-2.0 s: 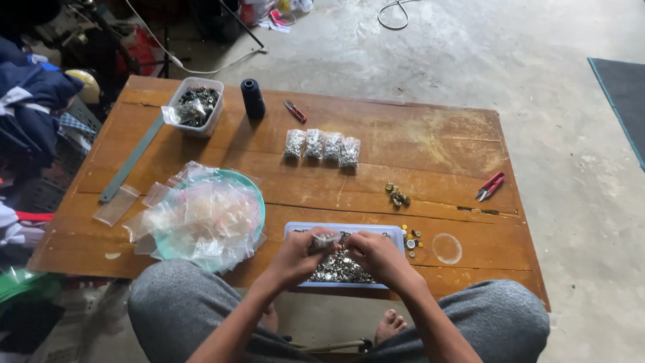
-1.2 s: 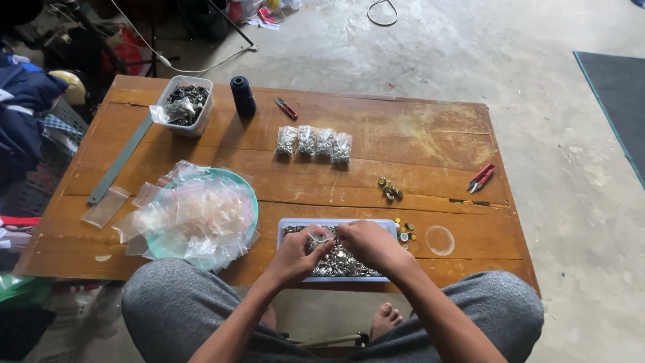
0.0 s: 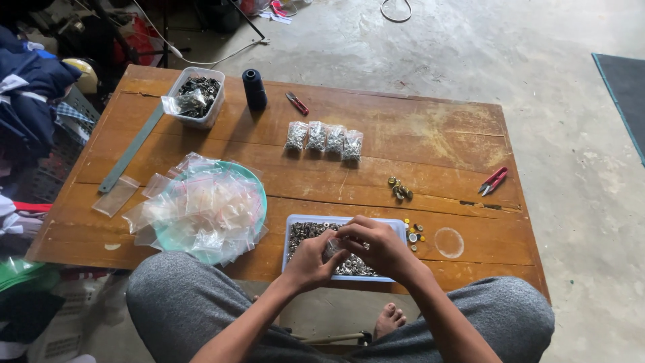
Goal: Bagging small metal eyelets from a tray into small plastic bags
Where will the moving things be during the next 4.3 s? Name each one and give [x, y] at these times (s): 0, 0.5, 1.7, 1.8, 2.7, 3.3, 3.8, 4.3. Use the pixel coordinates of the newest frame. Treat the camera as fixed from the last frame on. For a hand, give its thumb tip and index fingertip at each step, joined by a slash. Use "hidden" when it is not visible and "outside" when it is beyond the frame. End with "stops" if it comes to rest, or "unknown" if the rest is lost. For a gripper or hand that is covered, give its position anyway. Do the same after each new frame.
left hand: [350, 252]/[341, 247] [351, 256]/[343, 244] [354, 262]/[350, 231] [352, 257]/[349, 229] [362, 268]/[352, 255] [356, 251]/[350, 254] [348, 253]/[346, 252] [344, 247]/[349, 234]

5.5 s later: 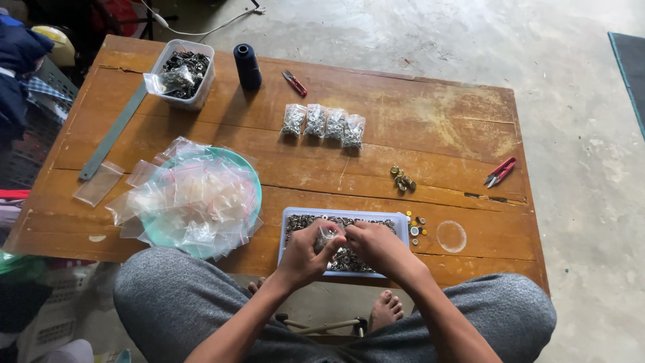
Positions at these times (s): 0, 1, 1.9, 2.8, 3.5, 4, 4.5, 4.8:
left hand: [344, 239]/[340, 234] [351, 250]/[341, 239] [358, 254]/[338, 247] [351, 252]/[340, 241] [346, 253]/[347, 241] [338, 250]/[350, 236] [346, 251]/[349, 234] [358, 260]/[357, 237]
right hand: [351, 242]/[351, 240] [353, 230]/[347, 222] [355, 245]/[338, 245] [344, 253]/[333, 242] [346, 248]/[335, 241] [346, 243]/[337, 238] [349, 242]/[342, 242] [352, 239]/[347, 242]

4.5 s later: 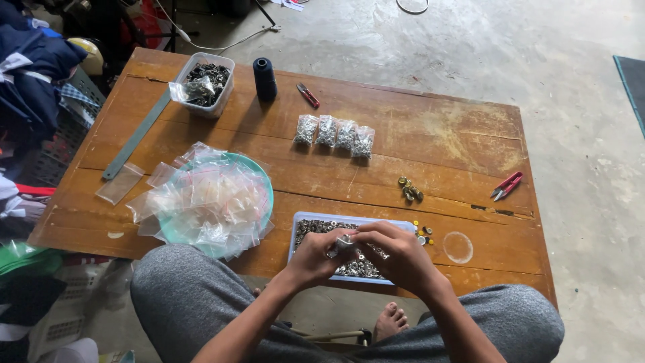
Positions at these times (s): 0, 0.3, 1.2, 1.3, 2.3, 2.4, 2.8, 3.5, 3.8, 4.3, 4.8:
small clear zip bag of metal eyelets: [342, 246] [345, 247] [348, 252] [348, 252] [352, 248] [351, 249] [347, 256] [358, 263] [351, 264] [357, 257] [349, 248]
left hand: [356, 253]/[359, 236] [367, 261]/[367, 239] [360, 262]/[359, 251] [361, 263]/[357, 254] [365, 260]/[358, 256] [363, 256]/[354, 257] [365, 263]/[366, 251] [361, 272]/[350, 269] [357, 271]/[343, 270] [363, 266]/[345, 264] [359, 257]/[357, 251]
right hand: [358, 244]/[352, 243] [362, 240]/[357, 243] [357, 253]/[360, 246] [358, 254]/[360, 246] [362, 251]/[367, 245] [362, 252]/[368, 243] [363, 258]/[360, 247] [366, 270]/[361, 264] [357, 265]/[367, 267] [363, 257]/[370, 254] [370, 256]/[371, 258]

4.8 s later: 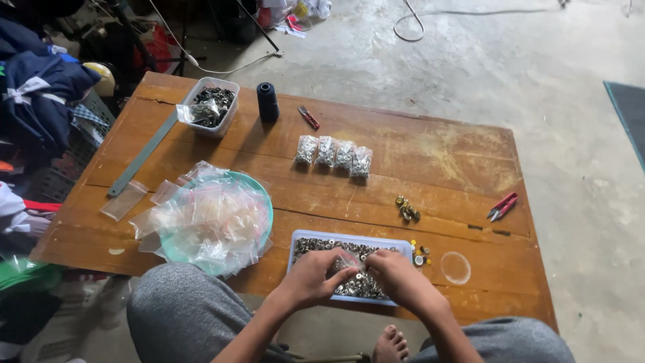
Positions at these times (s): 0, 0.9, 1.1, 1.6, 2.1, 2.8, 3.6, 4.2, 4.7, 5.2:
small clear zip bag of metal eyelets: [347, 264] [345, 256] [345, 259] [343, 258] [339, 255] [342, 256] [344, 255] [344, 260] [344, 259] [349, 250]
left hand: [356, 272]/[355, 266] [358, 262]/[360, 254] [356, 266]/[356, 256] [353, 259]/[354, 250] [349, 257]/[352, 246] [354, 258]/[356, 252] [351, 253]/[353, 249] [348, 251]/[351, 248] [347, 248]/[350, 248] [360, 260]/[361, 245]
right hand: [369, 272]/[370, 274] [361, 257]/[366, 254] [355, 260]/[358, 256] [352, 261]/[352, 249] [352, 257]/[349, 247] [355, 254]/[357, 248] [349, 256]/[353, 254] [349, 259]/[356, 257] [349, 254]/[355, 254] [358, 246]/[363, 244]

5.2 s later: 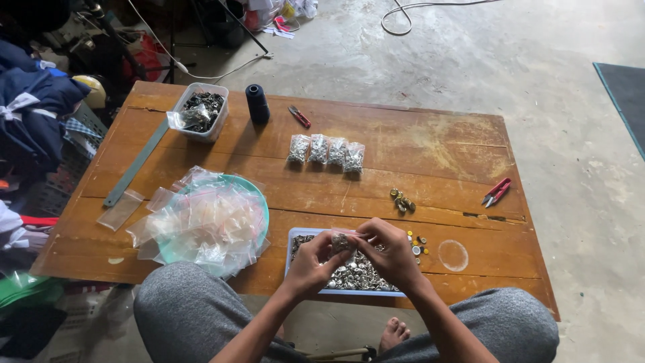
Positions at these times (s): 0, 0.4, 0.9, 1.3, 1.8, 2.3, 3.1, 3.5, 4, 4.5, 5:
small clear zip bag of metal eyelets: [342, 245] [343, 250] [342, 246] [343, 240] [351, 257] [358, 263] [351, 258] [348, 250] [352, 177] [350, 172] [350, 172]
left hand: [353, 255]/[353, 240] [355, 264]/[354, 240] [355, 256]/[349, 243] [356, 252]/[353, 237] [367, 269]/[360, 252] [373, 278]/[358, 271] [367, 265]/[361, 263] [356, 258]/[350, 258] [351, 253]/[354, 242] [359, 244]/[362, 243] [328, 258]/[334, 257]
right hand: [350, 241]/[355, 239] [351, 239]/[359, 241] [354, 234]/[353, 232] [353, 231]/[352, 227] [357, 244]/[354, 242] [361, 251]/[357, 246] [363, 246]/[353, 244] [360, 241]/[352, 240] [357, 175]/[349, 166] [362, 150]/[354, 144] [380, 227]/[371, 222]

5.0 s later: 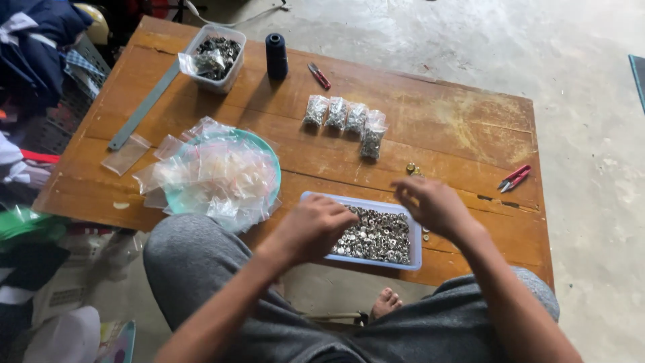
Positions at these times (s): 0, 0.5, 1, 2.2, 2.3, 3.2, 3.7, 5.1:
empty small clear zip bag: hidden hidden hidden [359, 204] [356, 201] [366, 183] [357, 201] [361, 214]
left hand: [347, 224]/[353, 224] [213, 156]/[211, 153] [223, 147]/[192, 137] [363, 220]/[373, 177] [363, 220]/[367, 173] [342, 191]/[328, 196] [363, 218]/[366, 186] [368, 229]/[377, 200]
right hand: [400, 199]/[391, 193] [387, 216]/[383, 212] [372, 229]/[369, 221] [360, 227]/[349, 217] [360, 225]/[346, 207] [372, 208]/[363, 197] [371, 213]/[372, 219] [368, 234]/[371, 227]

